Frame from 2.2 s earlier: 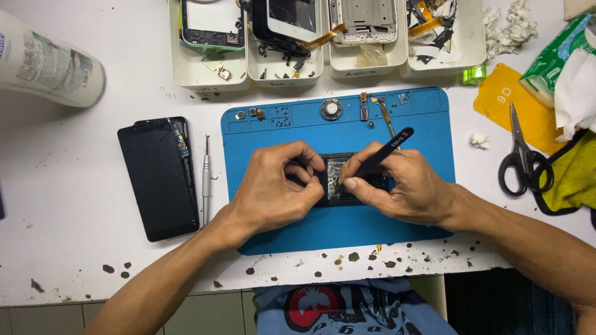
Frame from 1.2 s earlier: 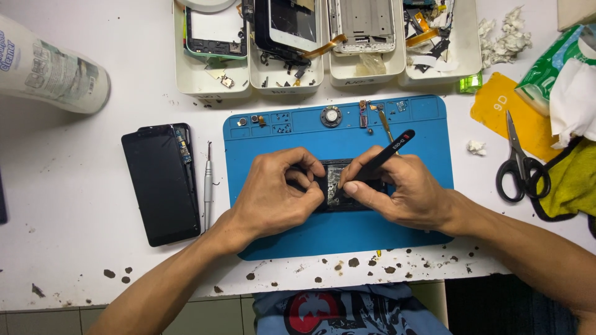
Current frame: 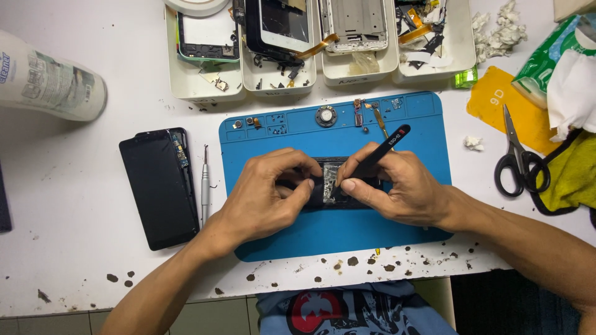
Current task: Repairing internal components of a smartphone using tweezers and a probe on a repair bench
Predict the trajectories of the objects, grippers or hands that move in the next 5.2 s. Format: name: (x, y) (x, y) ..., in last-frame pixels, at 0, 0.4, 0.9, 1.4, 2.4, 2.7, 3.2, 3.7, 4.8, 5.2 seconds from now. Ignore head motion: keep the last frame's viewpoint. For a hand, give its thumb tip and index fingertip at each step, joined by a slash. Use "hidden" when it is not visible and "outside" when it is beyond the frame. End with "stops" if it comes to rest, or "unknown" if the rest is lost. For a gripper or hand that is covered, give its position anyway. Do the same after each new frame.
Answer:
black ESD tweezers: (372, 158) (371, 158) (369, 159) (368, 166) (376, 154) (373, 160) (376, 154) (385, 143) (374, 150) (375, 147)
left hand: (306, 183)/(323, 175) (303, 182)/(318, 176) (304, 185)/(310, 177) stops
right hand: (345, 180)/(341, 171) (344, 180)/(341, 172) (344, 181)/(340, 173) (342, 183)/(340, 174) (347, 178)/(345, 169) (344, 181)/(342, 171) (347, 177)/(345, 169) (353, 167)/(353, 159) (346, 166)/(346, 159) (347, 165)/(347, 157)

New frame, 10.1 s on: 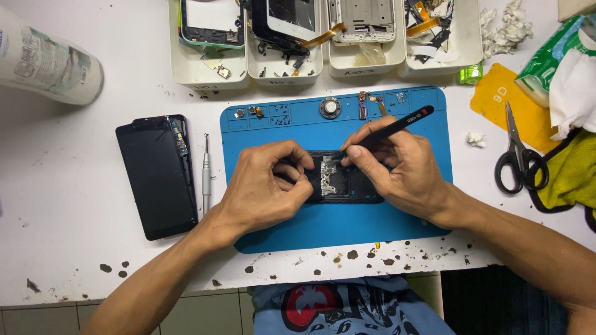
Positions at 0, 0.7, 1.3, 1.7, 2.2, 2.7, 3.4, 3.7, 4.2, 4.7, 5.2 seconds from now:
black ESD tweezers: (384, 133) (381, 136) (378, 141) (379, 140) (375, 142) (376, 143) (376, 143) (375, 144) (378, 142) (387, 135) (380, 142)

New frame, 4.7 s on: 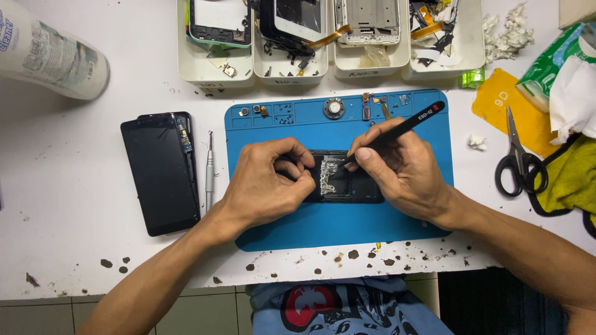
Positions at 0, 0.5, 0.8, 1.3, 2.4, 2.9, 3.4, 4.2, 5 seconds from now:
black ESD tweezers: (391, 135) (384, 142) (377, 149) (376, 150) (387, 136) (379, 161) (388, 160) (387, 172) (380, 165)
right hand: (359, 151)/(361, 143) (352, 160)/(352, 152) (349, 166)/(349, 156) (346, 167)/(346, 159) (358, 153)/(357, 148) (349, 174)/(342, 167) (355, 171)/(350, 171) (354, 180)/(349, 182) (348, 175)/(346, 173)

